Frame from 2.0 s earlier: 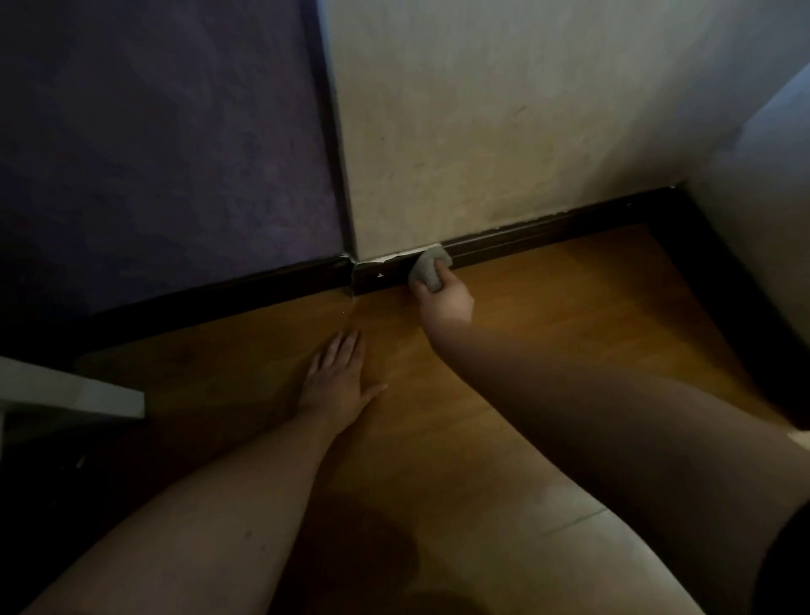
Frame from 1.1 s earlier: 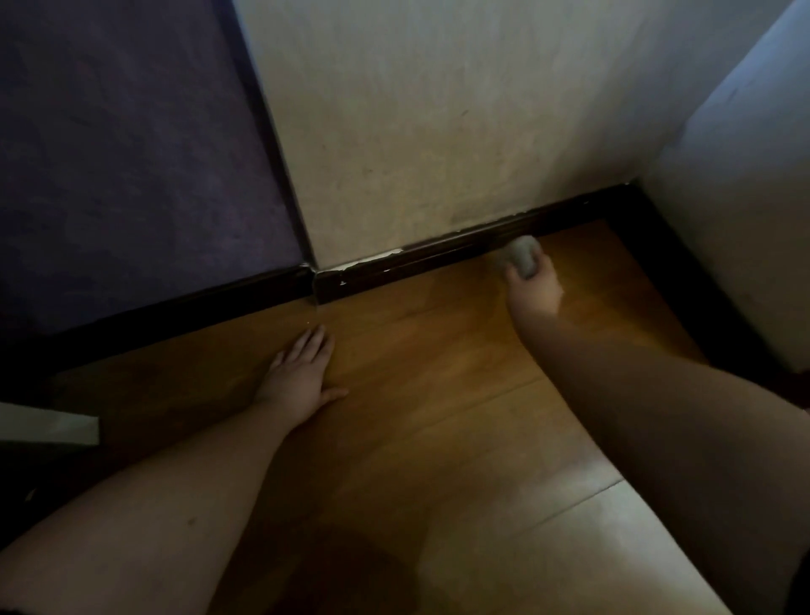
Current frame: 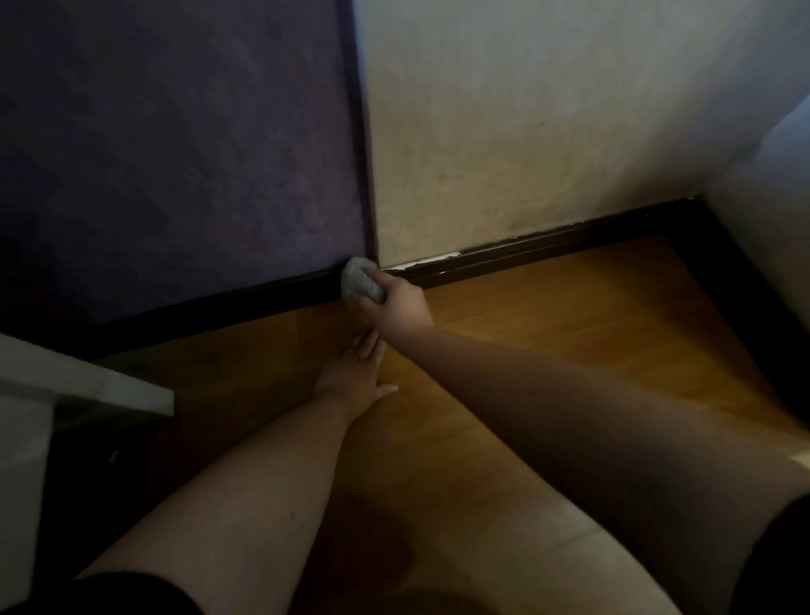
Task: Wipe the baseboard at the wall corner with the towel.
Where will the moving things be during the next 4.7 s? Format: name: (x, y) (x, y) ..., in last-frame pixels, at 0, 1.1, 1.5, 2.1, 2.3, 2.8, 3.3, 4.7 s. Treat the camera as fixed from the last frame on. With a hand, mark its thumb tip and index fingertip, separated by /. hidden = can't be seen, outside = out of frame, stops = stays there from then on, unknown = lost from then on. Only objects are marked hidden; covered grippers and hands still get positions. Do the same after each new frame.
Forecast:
small folded gray towel: (361, 281) (460, 295) (495, 310) (616, 298) (603, 304) (570, 315) (577, 321) (575, 328)
left hand: (397, 381)/(382, 333) (467, 291)/(453, 294) (511, 332)/(495, 309) (588, 323)/(594, 277) (586, 337)/(598, 273) (569, 286)/(558, 293) (591, 377)/(559, 324) (559, 337)/(590, 307)
right hand: (357, 300)/(366, 271) (512, 289)/(477, 296) (512, 281)/(501, 293) (627, 317)/(636, 277) (614, 325)/(630, 283) (610, 317)/(594, 308) (606, 330)/(589, 327) (601, 339)/(593, 307)

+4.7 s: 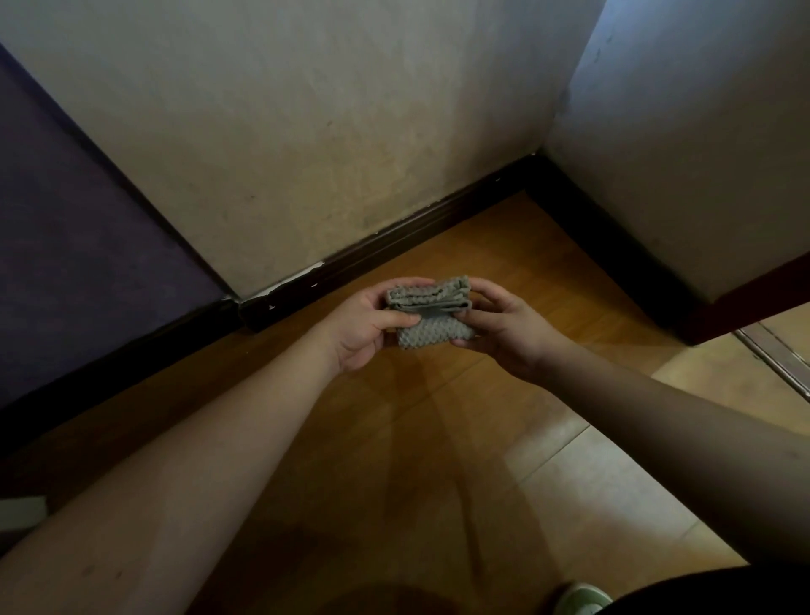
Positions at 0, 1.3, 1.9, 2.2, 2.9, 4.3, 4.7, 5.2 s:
small folded gray towel: (430, 311) (496, 287) (550, 245) (609, 240) (636, 279) (537, 259) (533, 213) (529, 195)
left hand: (419, 323)/(434, 288) (492, 303)/(485, 275) (516, 242)/(507, 230) (602, 214)/(591, 233) (638, 300)/(646, 261) (545, 276)/(525, 246) (543, 223)/(522, 203) (531, 204)/(519, 187)
right hand: (455, 315)/(445, 285) (510, 292)/(497, 284) (544, 262)/(566, 248) (585, 265)/(630, 243) (653, 298)/(659, 269) (597, 392)/(607, 360) (590, 392)/(604, 359) (587, 396)/(601, 363)

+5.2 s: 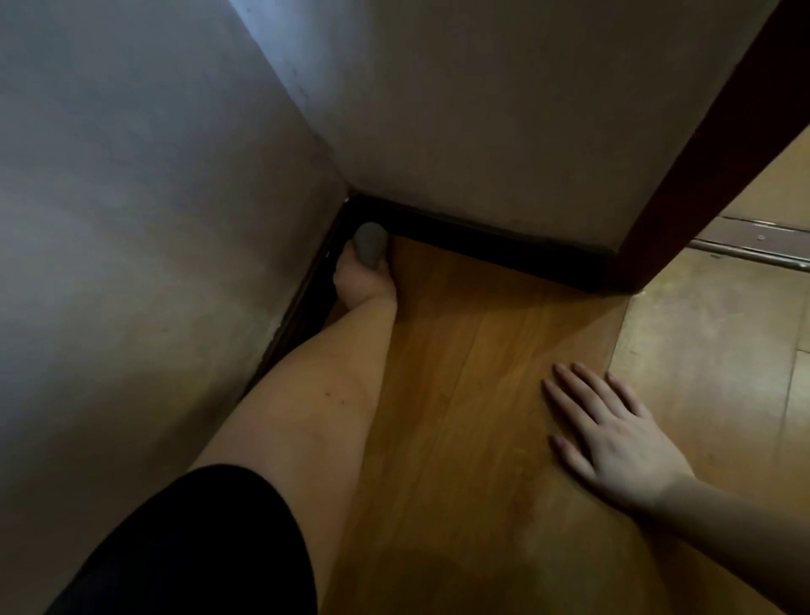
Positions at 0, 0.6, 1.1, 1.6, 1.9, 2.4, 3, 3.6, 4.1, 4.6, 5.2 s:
small folded gray towel: (370, 243) (442, 257) (591, 300) (443, 273) (363, 225) (402, 228) (579, 281) (409, 257) (357, 207) (421, 217) (597, 269)
left hand: (377, 253)/(356, 240) (453, 266)/(422, 251) (603, 309)/(571, 287) (458, 288)/(428, 263) (377, 235)/(347, 224) (417, 234)/(386, 226) (603, 294)/(561, 278) (427, 263)/(399, 249) (370, 215)/(342, 203) (432, 230)/(407, 211) (610, 293)/(583, 257)
right hand: (555, 433)/(551, 378) (556, 432)/(550, 377) (593, 452)/(588, 393) stops

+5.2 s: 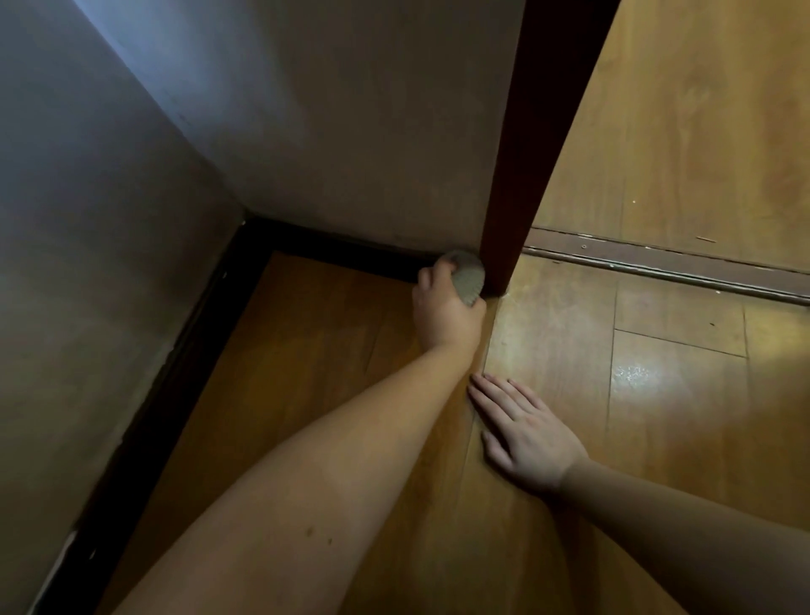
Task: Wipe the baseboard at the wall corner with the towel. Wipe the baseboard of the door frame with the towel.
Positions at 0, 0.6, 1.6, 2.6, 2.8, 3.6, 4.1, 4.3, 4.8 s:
small folded gray towel: (464, 275) (372, 318) (342, 427) hidden hidden hidden hidden hidden hidden
left hand: (476, 294)/(453, 266) (385, 335)/(361, 310) (345, 457)/(339, 408) unknown
right hand: (480, 430)/(470, 383) (484, 430)/(472, 386) (500, 582)/(496, 456) unknown

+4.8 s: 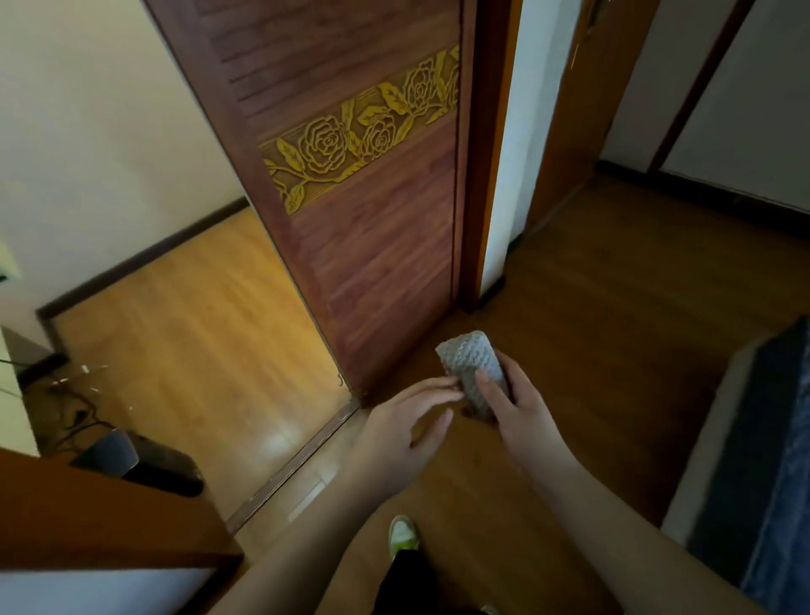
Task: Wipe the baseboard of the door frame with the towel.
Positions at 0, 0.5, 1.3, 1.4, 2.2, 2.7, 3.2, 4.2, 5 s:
small folded gray towel: (472, 368) (481, 296) (623, 217) (615, 209) (599, 175) (598, 201) (552, 267) (507, 303) (492, 305)
left hand: (451, 409)/(465, 389) (469, 289)/(471, 270) (608, 208)/(597, 209) (606, 196)/(592, 203) (562, 164)/(559, 164) (537, 211)/(536, 207) (508, 299)/(510, 286) (496, 340)/(491, 328) (485, 339)/(481, 326)
right hand: (479, 369)/(482, 344) (476, 305)/(490, 284) (614, 220)/(624, 212) (605, 214)/(617, 205) (589, 185)/(605, 167) (592, 208)/(601, 196) (548, 270)/(556, 264) (507, 307)/(510, 301) (493, 308)/(493, 302)

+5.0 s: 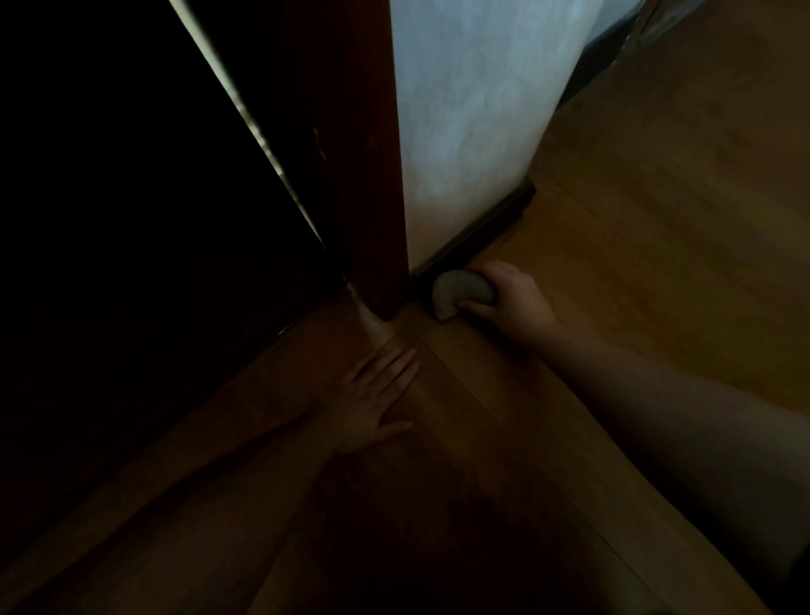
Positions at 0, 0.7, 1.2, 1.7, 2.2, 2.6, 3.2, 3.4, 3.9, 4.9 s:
small folded gray towel: (459, 292) (544, 211) (483, 260) (518, 261) (527, 212) (462, 265) (442, 302) (503, 281) (517, 229) (559, 308)
left hand: (410, 416)/(412, 359) (411, 416)/(413, 360) (411, 414)/(412, 358) (410, 415)/(412, 358) (411, 414)/(412, 358) (410, 414)/(410, 358) (410, 414)/(412, 358) (410, 413)/(410, 356) (411, 413)/(411, 357) (466, 368)/(470, 319)
right hand: (460, 306)/(469, 277) (536, 223)/(560, 201) (473, 275)/(498, 241) (513, 279)/(531, 242) (517, 228)/(537, 193) (455, 286)/(471, 245) (441, 326)/(443, 286) (498, 301)/(509, 264) (499, 242)/(527, 216) (546, 317)/(579, 292)

